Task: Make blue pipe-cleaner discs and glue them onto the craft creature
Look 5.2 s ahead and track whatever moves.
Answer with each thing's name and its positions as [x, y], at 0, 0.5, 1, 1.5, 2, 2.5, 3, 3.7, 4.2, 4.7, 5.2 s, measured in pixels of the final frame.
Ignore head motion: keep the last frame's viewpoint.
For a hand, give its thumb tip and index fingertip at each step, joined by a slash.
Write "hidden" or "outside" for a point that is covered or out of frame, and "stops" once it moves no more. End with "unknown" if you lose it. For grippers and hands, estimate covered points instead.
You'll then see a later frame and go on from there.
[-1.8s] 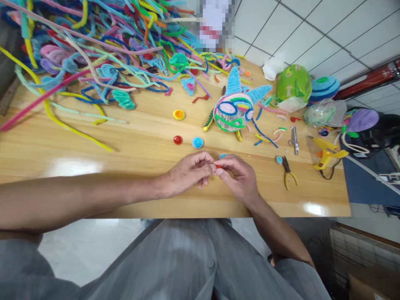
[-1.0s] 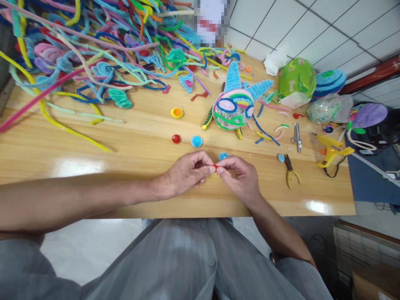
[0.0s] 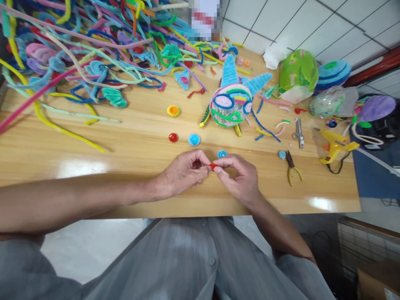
red pipe-cleaner disc: [212, 167] [212, 167] [212, 166] [215, 169] [231, 154] [224, 154] [222, 156] stops
left hand: [211, 173]/[207, 170] [210, 171]/[207, 170] [212, 171]/[208, 170] [211, 172]/[208, 171] [211, 181]/[217, 174] [212, 184]/[220, 165] [211, 184]/[220, 162] [211, 185]/[219, 163] [211, 185]/[219, 164] stops
right hand: [218, 167]/[213, 167] [218, 168]/[211, 169] [218, 166]/[214, 166] [218, 172]/[212, 168] [233, 154]/[235, 151] [227, 154]/[225, 153] [225, 157]/[222, 154] stops

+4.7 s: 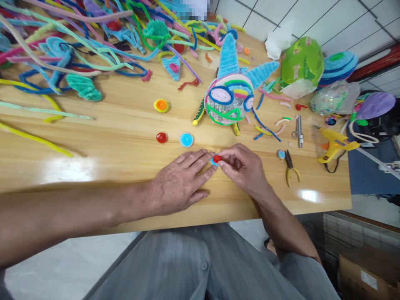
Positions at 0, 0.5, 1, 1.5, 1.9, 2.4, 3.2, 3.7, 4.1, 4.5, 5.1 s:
blue pipe-cleaner disc: [214, 161] [215, 161] [216, 159] [220, 162] [227, 166] [231, 167] [229, 161] [227, 163] stops
left hand: [206, 189]/[214, 167] [206, 189]/[216, 169] [207, 189]/[214, 170] [206, 189]/[216, 169] [207, 190]/[218, 167] [212, 187]/[225, 167] [210, 186]/[222, 164] [208, 186]/[221, 164] stops
right hand: [220, 161]/[216, 158] [220, 160]/[217, 159] [222, 162]/[217, 161] [223, 161]/[219, 163] [229, 158]/[228, 154] [234, 149]/[231, 148] [223, 156]/[218, 158] stops

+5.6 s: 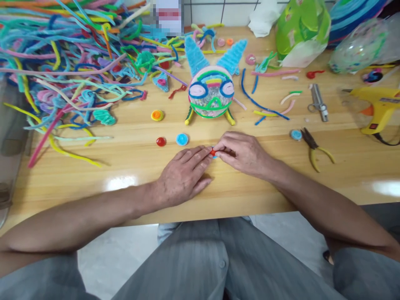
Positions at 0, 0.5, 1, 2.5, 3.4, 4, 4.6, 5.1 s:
red pipe-cleaner disc: [213, 152] [214, 152] [212, 151] [211, 151] [213, 150] [249, 133] [251, 132] [253, 131]
blue pipe-cleaner disc: [213, 154] [215, 155] [212, 153] [210, 153] [212, 152] [247, 135] [249, 133] [250, 133]
blue pipe-cleaner disc: [182, 139] [182, 139] [182, 139] [182, 139] [182, 139] [182, 139] [182, 139] [190, 143]
left hand: [212, 178]/[212, 157] [212, 178]/[212, 158] [211, 176]/[212, 157] [207, 176]/[216, 157] [209, 178]/[213, 170] [206, 190]/[206, 189] [173, 163]/[175, 162] [165, 145]/[167, 143]
right hand: [219, 150]/[217, 153] [219, 150]/[217, 152] [219, 151]/[216, 152] [217, 151]/[214, 151] [213, 157]/[212, 148] [248, 137]/[250, 133] [212, 146]/[210, 142] [192, 147]/[192, 143]

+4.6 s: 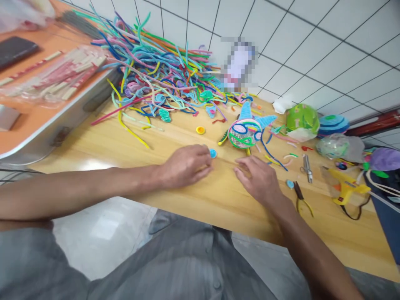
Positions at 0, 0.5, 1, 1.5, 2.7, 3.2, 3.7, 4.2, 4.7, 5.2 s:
red pipe-cleaner disc: [197, 148] [197, 148] [213, 155] stops
blue pipe-cleaner disc: [213, 153] [216, 158] [234, 175] stops
yellow hot glue gun: [349, 187] [349, 187] [349, 187] [349, 187] [350, 184] [330, 166] [276, 174] [273, 175] stops
left hand: [210, 166]/[207, 167] [199, 152]/[198, 151] [224, 183]/[229, 176] [225, 190]/[232, 178] [224, 192]/[237, 179] [224, 194]/[236, 179] stops
right hand: [236, 167]/[235, 163] [217, 162]/[217, 159] [242, 184]/[241, 174] [239, 180]/[237, 173] [341, 185]/[354, 194] [297, 168]/[301, 167] [264, 176]/[267, 168] [264, 176]/[266, 169] [262, 177]/[265, 171] [263, 177]/[265, 173]

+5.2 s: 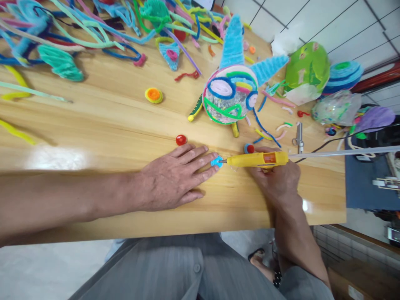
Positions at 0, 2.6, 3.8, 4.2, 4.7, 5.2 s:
red pipe-cleaner disc: [181, 140] [181, 140] [218, 156] [227, 158] [219, 162] [219, 161]
yellow hot glue gun: [262, 159] [345, 167] [342, 165] stops
left hand: [203, 193]/[215, 169] [174, 145]/[178, 133] [220, 159]/[216, 159] [210, 181]/[215, 174] [207, 190]/[218, 169] [206, 191]/[217, 171]
right hand: [251, 160]/[254, 154] [315, 178]/[326, 170] [222, 159]/[223, 158] [230, 158]/[231, 156] [222, 162]/[221, 160] [221, 162]/[219, 159]

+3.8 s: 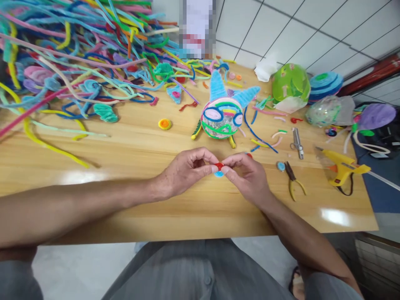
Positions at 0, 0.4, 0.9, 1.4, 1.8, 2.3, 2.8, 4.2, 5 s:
red pipe-cleaner disc: [219, 166] [227, 167] [221, 171] stops
left hand: [218, 168]/[216, 168] [213, 188]/[217, 181] [213, 197]/[220, 178] [212, 198]/[220, 179] [213, 197]/[219, 179] [213, 197]/[220, 178] [213, 197]/[219, 177] stops

